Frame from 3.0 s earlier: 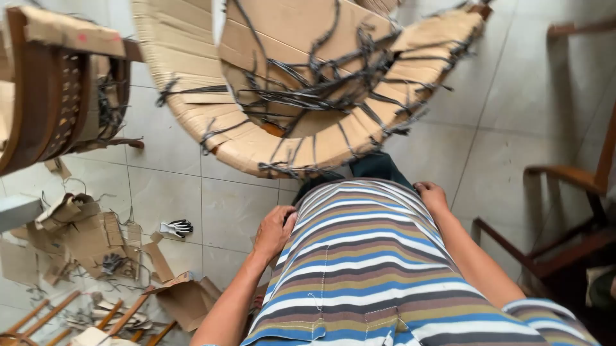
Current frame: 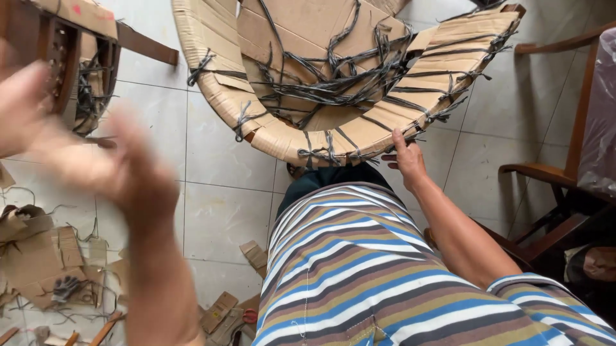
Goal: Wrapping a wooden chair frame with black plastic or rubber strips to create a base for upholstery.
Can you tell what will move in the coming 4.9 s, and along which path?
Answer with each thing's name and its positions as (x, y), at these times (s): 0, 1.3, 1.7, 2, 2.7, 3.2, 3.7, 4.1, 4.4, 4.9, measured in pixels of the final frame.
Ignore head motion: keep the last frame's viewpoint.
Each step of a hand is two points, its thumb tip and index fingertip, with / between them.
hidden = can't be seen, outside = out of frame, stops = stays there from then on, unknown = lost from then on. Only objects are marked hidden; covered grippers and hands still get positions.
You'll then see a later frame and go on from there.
black plastic strip: hidden (342, 57) (302, 37) (257, 87) (178, 145) (191, 131) (154, 142) (123, 151) (124, 149) (103, 119)
left hand: (148, 70)/(99, 45) (227, 93)/(205, 98) (234, 95)/(212, 95) (213, 108)/(213, 98) (94, 94)/(119, 98) (87, 111)/(123, 131) (118, 138)/(128, 163) (87, 148)/(99, 159) (91, 154)/(97, 155) (55, 103)/(73, 141)
right hand: (394, 128)/(392, 140) (346, 58)/(346, 57) (326, 52)/(311, 41) (275, 103)/(262, 104) (238, 149)/(239, 160) (275, 130)/(276, 126) (144, 155)/(137, 113) (124, 152)/(128, 156) (137, 145)/(139, 145) (128, 120)/(131, 120)

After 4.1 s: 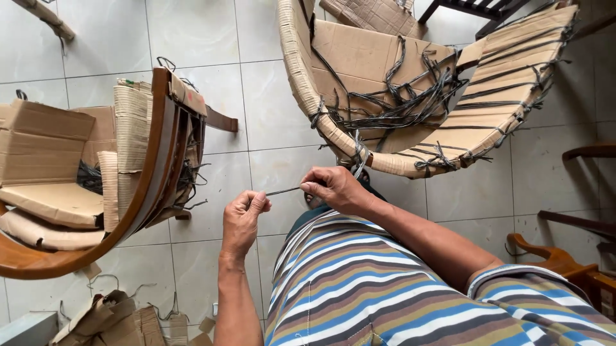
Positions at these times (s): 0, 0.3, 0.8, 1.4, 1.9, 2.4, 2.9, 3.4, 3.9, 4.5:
black plastic strip: (294, 188) (293, 187) (282, 163) (307, 68) (342, 44) (326, 57) (291, 63) (281, 24) (298, 3) outside
left hand: (263, 193)/(269, 202) (268, 197)/(269, 198) (247, 157)/(258, 187) (266, 65)/(266, 68) (246, 70)/(251, 76) (268, 79)/(274, 85) (299, 57)/(303, 69) (241, 10)/(251, 17) outside/(296, 9) (292, 10)/(294, 21)
right hand: (301, 187)/(301, 190) (305, 180)/(304, 181) (303, 158)/(303, 159) (339, 67)/(337, 68) (356, 47)/(356, 50) (332, 56)/(334, 59) (314, 65)/(313, 69) (340, 40)/(338, 51) (308, 10)/(307, 19) outside

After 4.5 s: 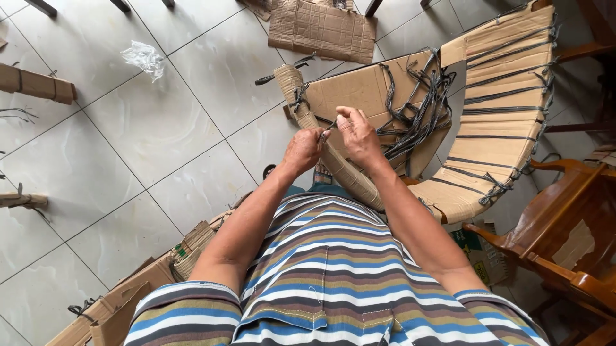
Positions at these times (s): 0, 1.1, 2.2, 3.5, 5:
black plastic strip: (328, 128) (313, 128) (309, 134) (320, 135) (312, 128)
left hand: (327, 135)/(327, 138) (309, 119)/(310, 128) (317, 153)/(315, 139) (310, 145)/(309, 148) (319, 137)/(306, 118)
right hand: (336, 120)/(334, 115) (316, 135)/(315, 120) (316, 139)/(316, 145) (339, 124)/(339, 128) (322, 129)/(321, 126)

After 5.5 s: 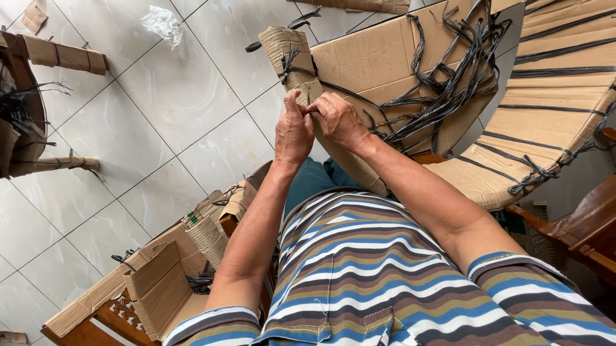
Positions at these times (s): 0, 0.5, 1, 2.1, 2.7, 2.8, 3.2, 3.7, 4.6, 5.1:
cardboard-wrapped curved wooden chair: (438, 101) (438, 101) (438, 101) (424, 114) (410, 114) (412, 117) (409, 113) (414, 102) (421, 113) (413, 106)
black plastic strip: hidden hidden hidden hidden hidden hidden hidden hidden (472, 87) (502, 74)
left hand: (306, 116)/(299, 91) (307, 121)/(307, 115) (306, 120)/(306, 120) (333, 132)/(294, 121) (331, 134)/(302, 121) (333, 132)/(301, 123) (327, 126)/(306, 127) (319, 127)/(297, 128) (325, 122)/(299, 131) (323, 125)/(303, 129)
right hand: (312, 112)/(312, 111) (313, 111)/(311, 115) (312, 111)/(310, 111) (344, 168)/(352, 133) (442, 179)/(441, 182) (444, 179)/(443, 181) (446, 182)/(444, 182) (456, 112)/(455, 110) (471, 101)/(465, 101) (502, 80)/(495, 82)

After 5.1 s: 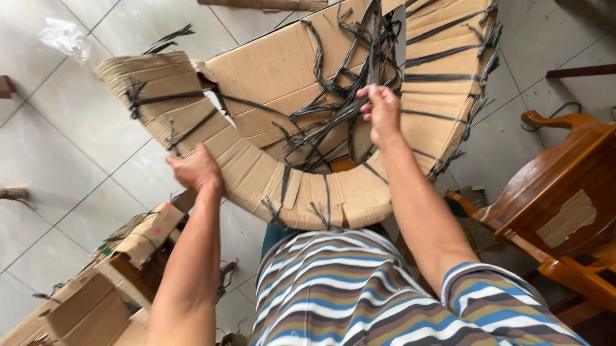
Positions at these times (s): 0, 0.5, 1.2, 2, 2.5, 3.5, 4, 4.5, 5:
cardboard-wrapped curved wooden chair: (308, 115) (306, 115) (295, 122) stops
black plastic strip: (372, 82) (368, 92) (278, 168) (277, 183) (275, 208) (263, 120) (257, 134) (206, 146) (207, 175)
left hand: (199, 148)/(180, 154) (204, 144)/(175, 147) (184, 140)/(202, 146) (263, 186)/(263, 180) (259, 195)/(260, 195) (228, 166)/(230, 167) (235, 164)/(239, 165) (158, 203)/(163, 213) (197, 178)/(204, 189)
right hand: (374, 88)/(368, 90) (392, 105)/(380, 108) (319, 179)/(314, 183) (294, 193)/(306, 165) (289, 215)/(289, 220) (268, 121)/(269, 121) (253, 132)/(255, 136) (258, 138)/(263, 148) (225, 179)/(222, 170)

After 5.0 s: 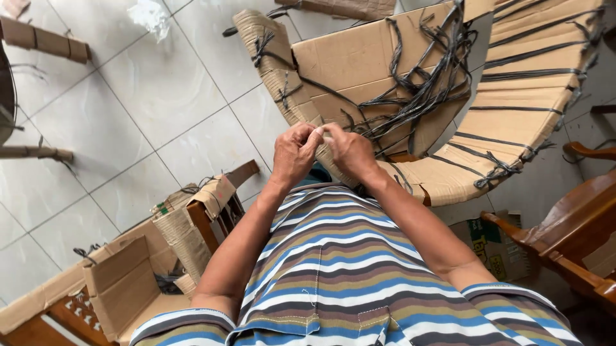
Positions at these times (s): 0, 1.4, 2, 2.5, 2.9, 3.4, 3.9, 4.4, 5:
black plastic strip: (321, 133) (305, 128) (309, 124) (300, 129) (300, 129) (306, 139) (305, 140) (308, 132) (317, 129)
left hand: (322, 129)/(322, 142) (311, 131)/(316, 127) (313, 127)/(316, 132) (298, 118)/(301, 129) (299, 119)/(300, 129) (292, 121)/(291, 107) (315, 145)/(305, 145) (296, 145)/(290, 152) (309, 128)/(312, 129)
right hand: (330, 142)/(327, 135) (313, 131)/(308, 127) (312, 124)/(311, 117) (301, 139)/(295, 131) (300, 141)/(296, 137) (310, 140)/(306, 143) (307, 137)/(304, 142) (324, 120)/(325, 124) (325, 128)/(325, 132)

